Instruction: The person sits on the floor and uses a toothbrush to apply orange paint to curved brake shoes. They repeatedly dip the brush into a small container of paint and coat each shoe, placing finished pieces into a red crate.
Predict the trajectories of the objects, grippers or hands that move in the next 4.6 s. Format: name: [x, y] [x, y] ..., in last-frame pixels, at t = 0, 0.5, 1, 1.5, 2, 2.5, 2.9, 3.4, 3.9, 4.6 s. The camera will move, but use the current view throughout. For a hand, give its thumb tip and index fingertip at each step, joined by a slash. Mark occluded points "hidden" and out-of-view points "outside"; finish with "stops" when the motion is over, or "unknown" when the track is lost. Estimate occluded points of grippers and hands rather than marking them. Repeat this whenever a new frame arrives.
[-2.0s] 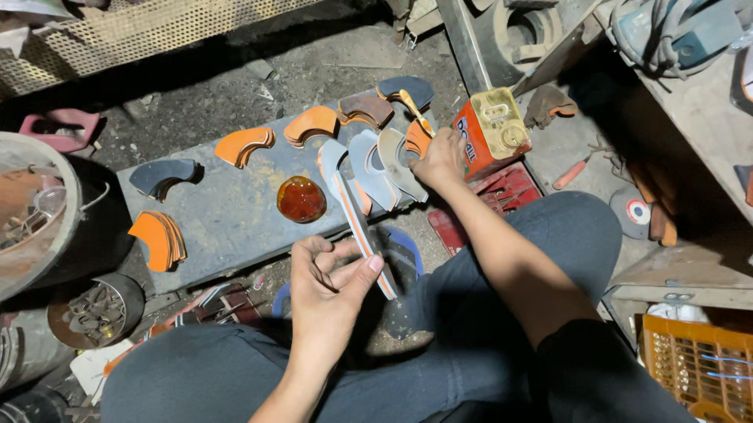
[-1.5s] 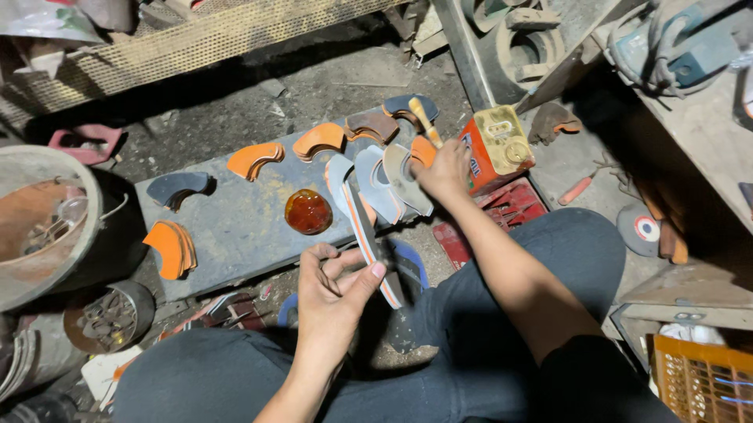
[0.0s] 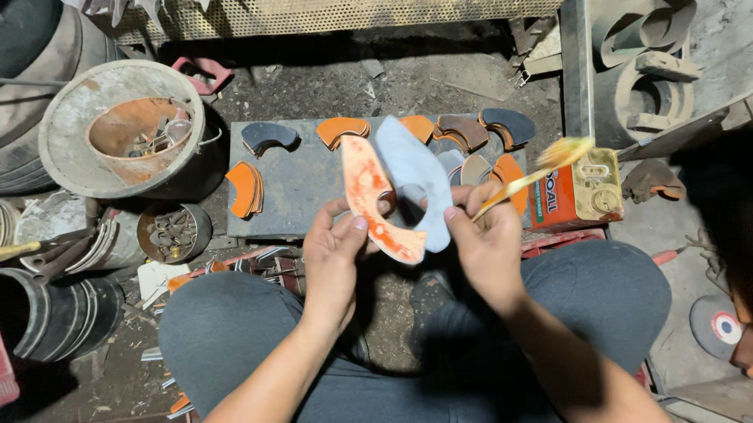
yellow-orange toothbrush: [524, 181] [462, 183] [448, 192] [417, 194] [426, 184] [437, 176] [654, 118] [635, 120] [533, 119] [492, 123]
pale blue-grey curved pieces: [414, 170] [390, 207] [386, 215] [400, 228] [391, 223] [394, 216] [565, 135] [549, 149] [476, 161] [118, 143]
mottled orange curved piece: [367, 202] [375, 211] [365, 200] [393, 202] [381, 201] [379, 214] [438, 167] [461, 181] [452, 185] [430, 193]
left hand: [362, 218]/[360, 199] [379, 221]/[387, 200] [372, 223]/[385, 210] [381, 218]/[387, 210] [374, 223]/[392, 216] [372, 219]/[391, 215] [434, 173]/[429, 164] [444, 192]/[450, 168] [473, 208]/[480, 185] [140, 165]/[123, 183]
right hand: [444, 214]/[467, 209] [419, 234]/[434, 226] [404, 230]/[408, 229] [404, 236]/[412, 222] [398, 237]/[418, 212] [404, 230]/[429, 205] [555, 163]/[602, 149] [546, 168]/[587, 153] [479, 176]/[508, 157] [467, 179]/[478, 163]

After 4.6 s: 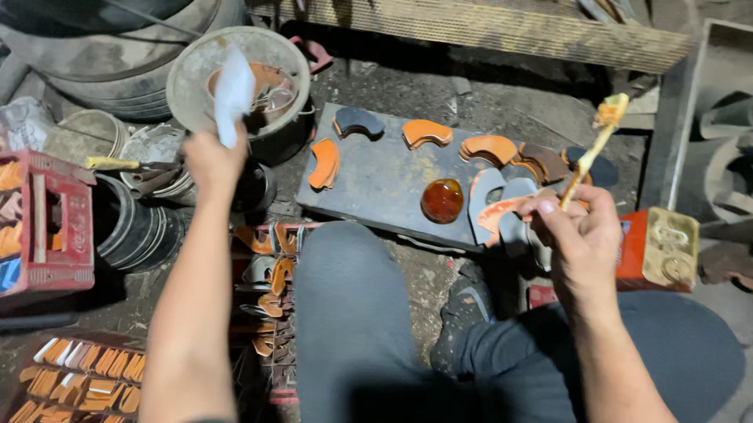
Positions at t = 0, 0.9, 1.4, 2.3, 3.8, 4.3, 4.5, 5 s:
yellow-orange toothbrush: [588, 156] [653, 168] [592, 199] [620, 183] [450, 211] [468, 201] [479, 182] [486, 170]
pale blue-grey curved pieces: [233, 94] [530, 207] [529, 225] [507, 240] [401, 159] [388, 152] [396, 158] [380, 191]
left hand: [244, 118]/[224, 130] [497, 235]/[532, 264] [483, 257]/[517, 276] [475, 246]/[513, 267] [369, 190]/[405, 183] [356, 182]/[392, 172] [361, 189]/[399, 178] [354, 218]/[383, 206]
right hand: [547, 203]/[561, 192] [587, 210]/[556, 195] [539, 240]/[526, 229] [564, 215]/[549, 208] [464, 232]/[463, 222] [489, 240]/[485, 212] [502, 232]/[497, 208] [505, 232]/[506, 205]

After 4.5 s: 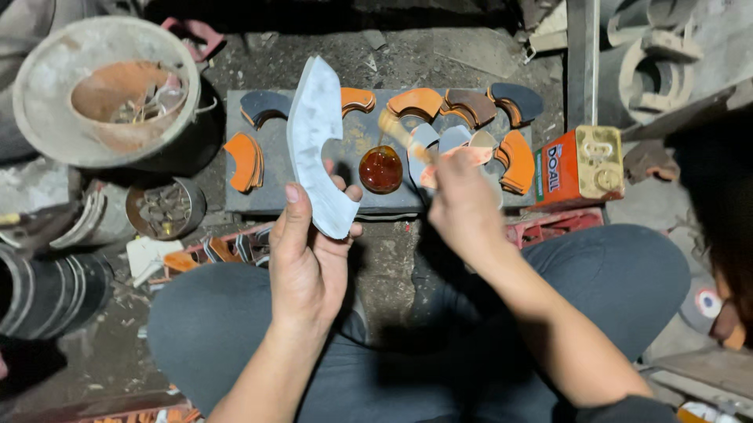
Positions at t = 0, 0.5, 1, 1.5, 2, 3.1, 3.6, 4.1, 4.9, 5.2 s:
yellow-orange toothbrush: [413, 145] [417, 131] [418, 127] [420, 135] [430, 136] [393, 207] [431, 170] [400, 204] [434, 174] [431, 181]
pale blue-grey curved pieces: [313, 145] [309, 184] [309, 181] [319, 188] [322, 191] [363, 189] stops
left hand: [283, 191]/[325, 164] [288, 221]/[318, 198] [290, 222]/[319, 201] [297, 226]/[326, 206] [299, 222]/[330, 206] [333, 219]/[368, 207] stops
right hand: [447, 190]/[437, 167] [450, 191]/[445, 163] [449, 187]/[447, 166] [445, 186]/[442, 167] [456, 179]/[455, 159] [444, 224]/[433, 205] [461, 204]/[453, 187] [454, 223]/[445, 203] [474, 204]/[465, 188] [481, 206]/[467, 187]

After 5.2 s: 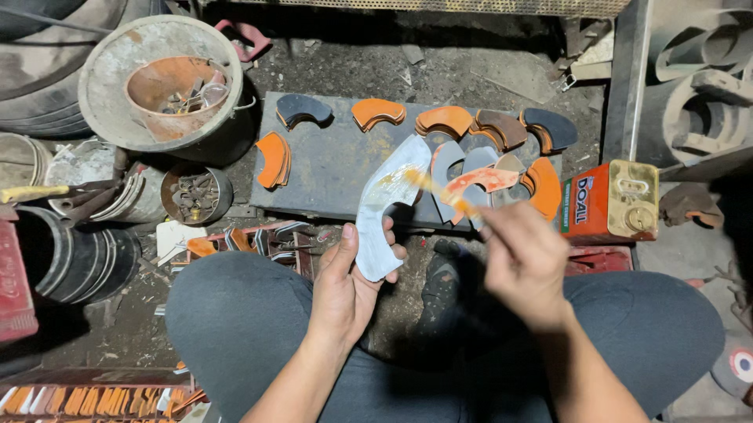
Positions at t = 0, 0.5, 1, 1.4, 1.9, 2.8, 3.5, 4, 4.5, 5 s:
yellow-orange toothbrush: [449, 197] [454, 207] [454, 197] [461, 183] [463, 182] [406, 225] [412, 226] [432, 206] [423, 215] [438, 201]
pale blue-grey curved pieces: [379, 201] [381, 203] [385, 207] [385, 207] [382, 204] [387, 199] [380, 197] [371, 196] [368, 195] [362, 194]
left hand: [344, 225]/[384, 221] [346, 226]/[384, 222] [351, 229]/[391, 230] [353, 231]/[390, 230] [347, 228]/[385, 229] [353, 226]/[391, 228] [347, 225]/[382, 225] [340, 222]/[372, 216] [341, 222]/[363, 200] [335, 221]/[361, 203]
right hand: [498, 228]/[485, 208] [499, 233]/[486, 214] [500, 223]/[488, 204] [498, 218]/[489, 199] [493, 221]/[489, 202] [456, 248]/[445, 230] [459, 248]/[449, 231] [465, 240]/[457, 223] [468, 243]/[461, 224] [473, 237]/[467, 220]

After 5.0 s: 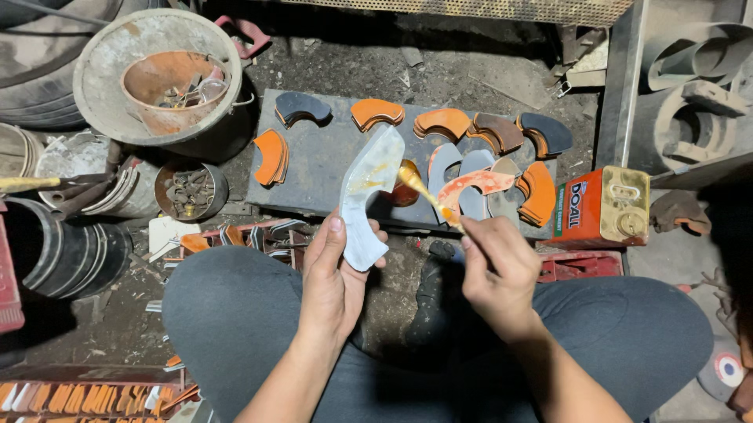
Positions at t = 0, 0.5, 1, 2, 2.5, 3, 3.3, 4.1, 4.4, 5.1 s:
yellow-orange toothbrush: [435, 202] [412, 216] [406, 230] [464, 184] [565, 168] [488, 168] [482, 170] [509, 159] [483, 186] [485, 177]
pale blue-grey curved pieces: [360, 193] [372, 199] [378, 199] [388, 208] [408, 170] [438, 144] [434, 148] [429, 157] [435, 165] [433, 170]
left hand: [333, 219]/[358, 202] [343, 223]/[358, 216] [345, 221]/[364, 217] [353, 229]/[364, 236] [390, 232]/[375, 212] [399, 184]/[398, 136] [397, 188]/[392, 141] [388, 190]/[380, 151] [389, 198]/[386, 161] [387, 198]/[390, 164]
right hand: [470, 238]/[464, 221] [450, 247]/[443, 230] [447, 254]/[438, 237] [500, 218]/[496, 200] [571, 206]/[582, 197] [510, 211]/[509, 195] [502, 218]/[499, 201] [519, 211]/[517, 197] [520, 207]/[518, 194] [507, 217]/[506, 202]

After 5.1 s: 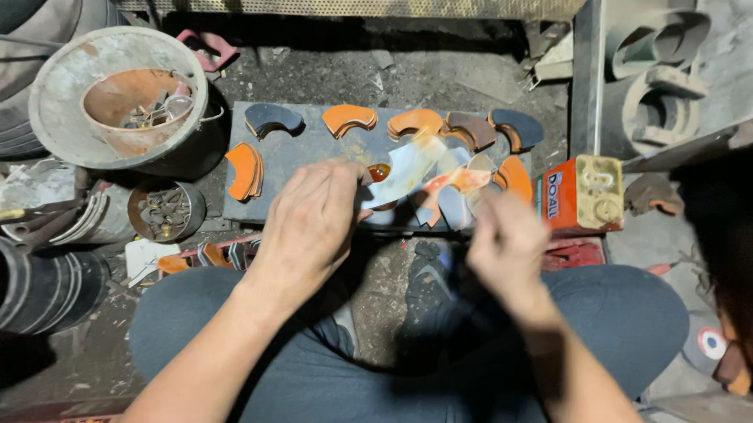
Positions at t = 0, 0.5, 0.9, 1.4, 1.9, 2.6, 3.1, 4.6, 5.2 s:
yellow-orange toothbrush: [459, 176] [432, 187] [477, 164] [455, 221] [446, 221] [448, 206] [480, 208] [535, 145] [463, 189]
pale blue-grey curved pieces: [404, 175] [408, 182] [402, 184] [390, 214] [390, 214] [397, 216] [393, 201] [396, 206] [389, 170]
left hand: [360, 206]/[359, 172] [352, 206]/[364, 181] [362, 220]/[360, 191] [353, 249]/[342, 218] [351, 252]/[339, 220] [355, 253]/[356, 224] [357, 243]/[340, 213] [359, 247]/[337, 217] [386, 222]/[392, 203]
right hand: [485, 214]/[482, 200] [480, 218]/[477, 201] [497, 204]/[494, 190] [494, 250]/[488, 236] [495, 247]/[484, 231] [476, 243]/[474, 228] [506, 232]/[504, 218] [565, 178]/[564, 170] [430, 235]/[418, 240]

